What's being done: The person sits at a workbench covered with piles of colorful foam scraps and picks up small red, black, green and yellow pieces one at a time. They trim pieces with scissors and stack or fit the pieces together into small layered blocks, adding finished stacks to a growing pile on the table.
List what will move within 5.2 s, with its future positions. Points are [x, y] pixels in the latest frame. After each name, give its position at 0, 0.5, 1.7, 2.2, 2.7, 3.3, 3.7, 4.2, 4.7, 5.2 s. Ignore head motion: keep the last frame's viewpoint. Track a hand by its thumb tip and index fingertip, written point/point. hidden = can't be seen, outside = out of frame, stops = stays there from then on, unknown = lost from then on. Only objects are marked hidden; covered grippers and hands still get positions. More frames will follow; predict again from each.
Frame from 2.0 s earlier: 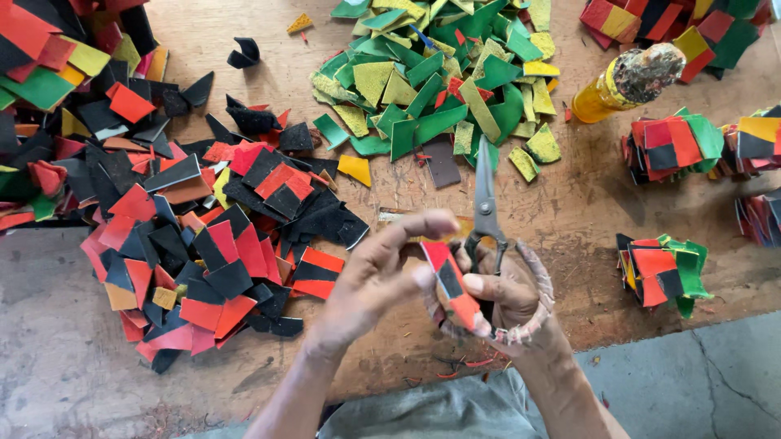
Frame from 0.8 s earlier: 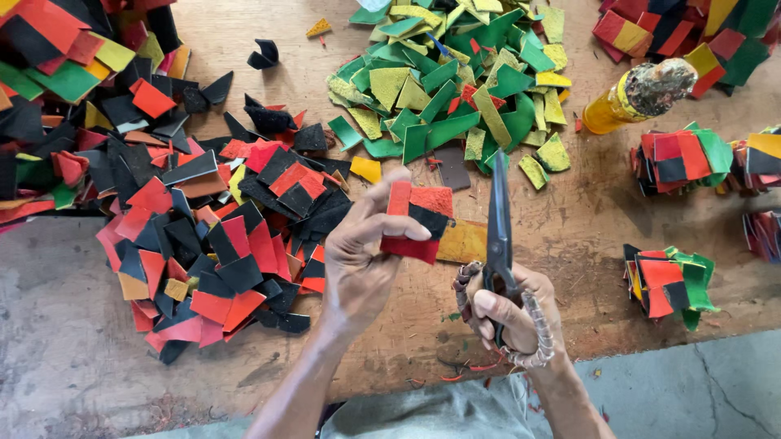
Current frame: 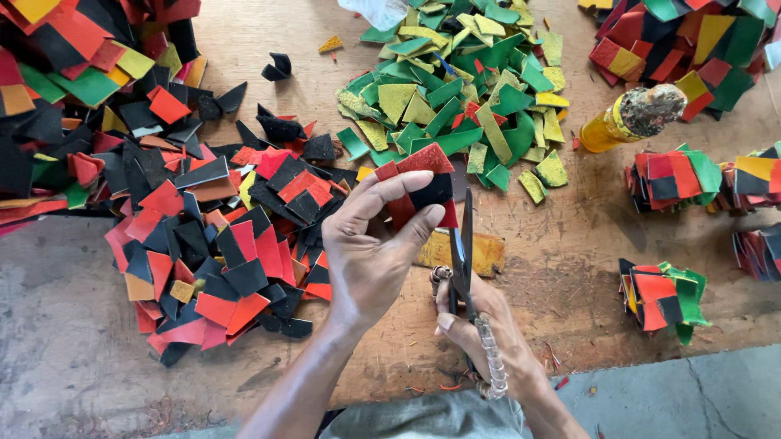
scissors with wrapped handles: [463, 278] [461, 273] [465, 272] [470, 273] [484, 269] [466, 277] [465, 271] [463, 270] [471, 268] [478, 271]
red patchwork piece with black square: [421, 189] [420, 186] [434, 196] [438, 204] [453, 224] [425, 187] [427, 186] [426, 186] [438, 205] [447, 224]
left hand: [438, 213]/[426, 177] [438, 210]/[426, 174] [450, 222]/[442, 186] [457, 232]/[449, 190] [466, 253]/[462, 213] [446, 213]/[433, 174] [447, 212]/[437, 174] [445, 216]/[436, 177] [456, 232]/[448, 190] [465, 255]/[458, 214]
right hand: [440, 318]/[445, 307] [444, 306]/[451, 304] [444, 298]/[451, 302] [452, 291]/[453, 305] [454, 294]/[462, 297] [450, 318]/[458, 304] [449, 303]/[454, 310] [444, 298]/[450, 308] [450, 288]/[457, 302] [452, 290]/[462, 295]

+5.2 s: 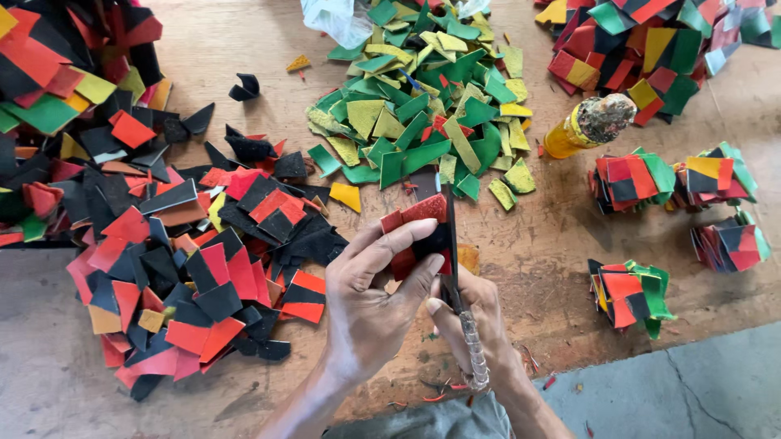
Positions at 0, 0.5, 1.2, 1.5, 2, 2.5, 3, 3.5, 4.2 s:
scissors with wrapped handles: [453, 280] [455, 270] [500, 241] stops
red patchwork piece with black square: [420, 235] [416, 237] [403, 280] [406, 285] [416, 290] [409, 276] [418, 290] hidden hidden
worn yellow rectangular template: [466, 259] [466, 259] [466, 259] [466, 259] [466, 259] [466, 259] [466, 259] [424, 264] [401, 263]
thin red trimming: hidden hidden [411, 230] [413, 246] [493, 368] hidden hidden hidden hidden
left hand: [438, 265]/[430, 225] [431, 258]/[423, 218] [370, 303]/[389, 224] [370, 305]/[396, 241] [392, 318]/[428, 258] [404, 316]/[402, 227] [373, 260]/[357, 222] [397, 286]/[407, 254] [286, 218]/[273, 208]
right hand: [431, 299]/[441, 304] [435, 288]/[443, 305] [512, 274]/[514, 242] [437, 241]/[413, 226] [513, 356]/[497, 331] [438, 303]/[430, 243] [416, 301]/[430, 281] [469, 248]/[478, 221] [401, 285]/[406, 244]

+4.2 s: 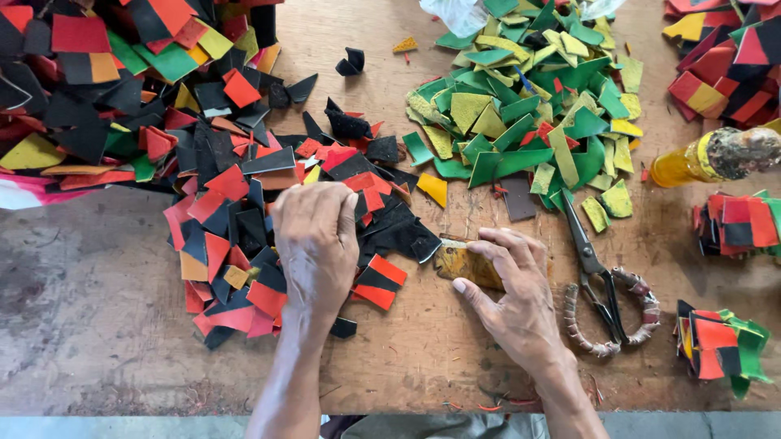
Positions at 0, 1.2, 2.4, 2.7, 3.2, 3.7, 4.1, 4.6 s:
scissors with wrapped handles: [589, 260] [600, 262] [647, 288] [567, 303] [538, 304] [529, 304] [519, 299] [594, 284]
black patchwork piece with red stripes: [361, 189] [464, 281] [504, 235] [498, 209] [501, 200] [500, 200] [498, 203] [491, 279]
worn yellow rectangular template: [473, 263] [533, 279] stops
left hand: [361, 197]/[351, 185] [443, 307]/[478, 237] [469, 271]/[483, 246] [490, 249]/[484, 211] [502, 229]/[497, 203] [502, 227]/[499, 199] [503, 226]/[501, 199] [458, 313]/[473, 229]
right hand: [458, 284]/[472, 244] [549, 312]/[577, 279] [567, 350]/[580, 328] [506, 339]/[514, 322] [479, 337]/[483, 329] [476, 326]/[483, 328] [475, 316]/[481, 329] [544, 305]/[545, 316]

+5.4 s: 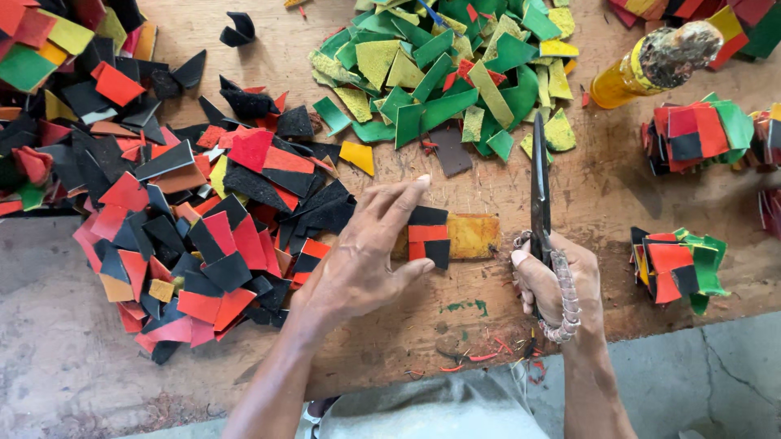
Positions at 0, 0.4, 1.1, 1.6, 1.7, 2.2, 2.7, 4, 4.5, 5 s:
scissors with wrapped handles: [541, 222] [539, 223] [538, 223] [528, 230] [524, 237] [459, 243] [462, 236] [461, 235] [462, 235] [468, 238]
black patchwork piece with red stripes: [428, 237] [429, 238] [433, 236] [425, 201] [425, 173] [420, 138] [419, 143] [424, 149] [430, 159] [437, 172]
left hand: [426, 275]/[425, 175] [424, 281]/[425, 201] [423, 259]/[415, 204] [412, 245]/[427, 207] [416, 234]/[422, 193] [428, 177]/[416, 138] [429, 177]/[412, 126] [435, 183]/[421, 132] [439, 195]/[426, 143] [445, 209]/[436, 158]
right hand: [517, 253]/[517, 258] [518, 258]/[518, 262] [517, 255]/[517, 261] [503, 260]/[507, 267] [495, 268]/[498, 274] [439, 285]/[444, 276] [442, 270]/[448, 269] [446, 264]/[455, 276] [443, 266]/[450, 272] [450, 263]/[459, 273]

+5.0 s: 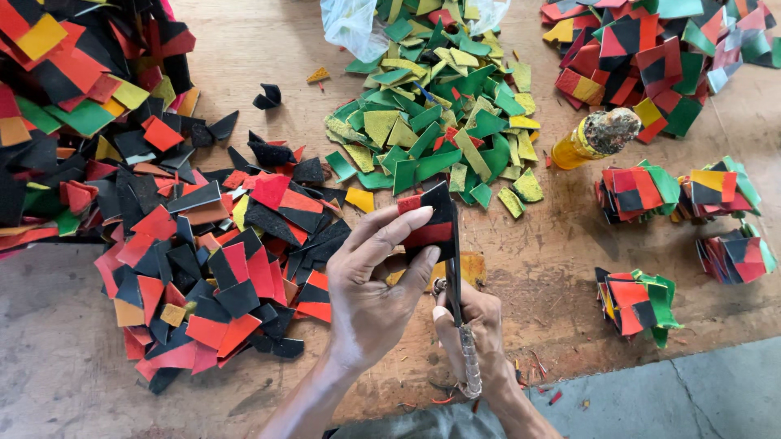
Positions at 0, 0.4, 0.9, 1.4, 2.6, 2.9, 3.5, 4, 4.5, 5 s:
scissors with wrapped handles: [454, 283] [454, 283] [468, 287] [464, 270] [511, 252] stops
black patchwork piece with red stripes: [427, 222] [427, 222] [442, 243] [429, 241] [425, 293] [432, 295] [471, 250] hidden hidden hidden
worn yellow rectangular template: [439, 271] [439, 271] [439, 271] [439, 271] [400, 280] [398, 286] [427, 298] [427, 298] [425, 294] [473, 292]
small yellow foam scrap: [360, 199] [360, 199] [360, 199] [360, 199] [360, 199] [360, 199] [372, 213] [421, 241] [413, 232] [384, 209]
left hand: [434, 253]/[427, 210] [435, 256]/[428, 213] [447, 277]/[444, 235] [431, 273]/[412, 219] [381, 308]/[402, 248] [393, 296]/[396, 246] [363, 234]/[368, 214] [405, 240]/[410, 210] [341, 254]/[316, 197] [325, 237]/[297, 206]
right hand: [438, 308]/[446, 318] [432, 306]/[438, 318] [446, 305]/[448, 311] [450, 295]/[451, 307] [407, 322]/[435, 270] [417, 323]/[439, 259] [486, 252]/[489, 238] [453, 275]/[459, 252] [438, 263]/[433, 230] [392, 282]/[383, 237]

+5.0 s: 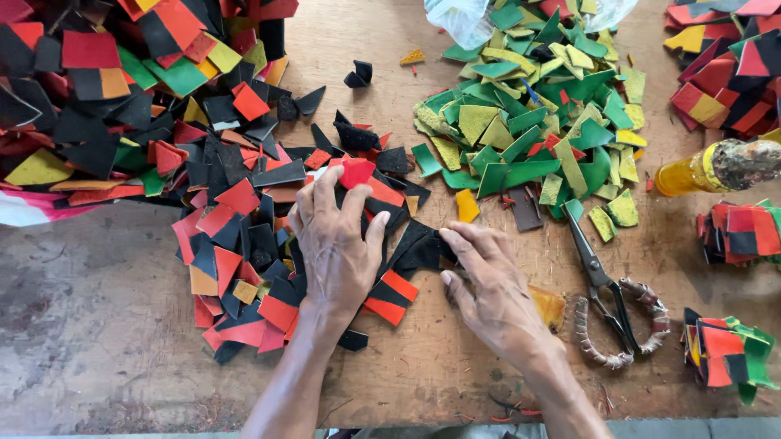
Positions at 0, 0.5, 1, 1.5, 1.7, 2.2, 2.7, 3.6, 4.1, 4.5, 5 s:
scissors with wrapped handles: [596, 273] [596, 273] [596, 273] [596, 273] [596, 273] [596, 273] [589, 285] [578, 280] [603, 305] [563, 304] [539, 311]
crimson, orange and black patchwork piece: [371, 185] [400, 202] [491, 285] [483, 286] [484, 288] [492, 297] [492, 297] [481, 294] [499, 297] [500, 267] [514, 238]
worn yellow rectangular template: [537, 305] [518, 298] [520, 307] [487, 273] [486, 274] [548, 295] stops
left hand: [385, 222]/[363, 187] [398, 226]/[371, 180] [473, 319]/[480, 275] [419, 262]/[435, 226] [435, 295]/[467, 238] [433, 311]/[459, 236] [451, 293]/[462, 256] [472, 314]/[464, 251] [468, 323]/[478, 306] [472, 293]/[481, 285] [502, 267]/[504, 219]
right hand: [446, 279]/[443, 231] [455, 283]/[453, 244] [543, 271]/[539, 250] [472, 345]/[492, 246] [467, 338]/[488, 239] [482, 358]/[520, 254] [563, 332]/[597, 301] [583, 335]/[604, 304] [577, 340]/[588, 325] [523, 334]/[523, 339] [502, 352]/[496, 329]

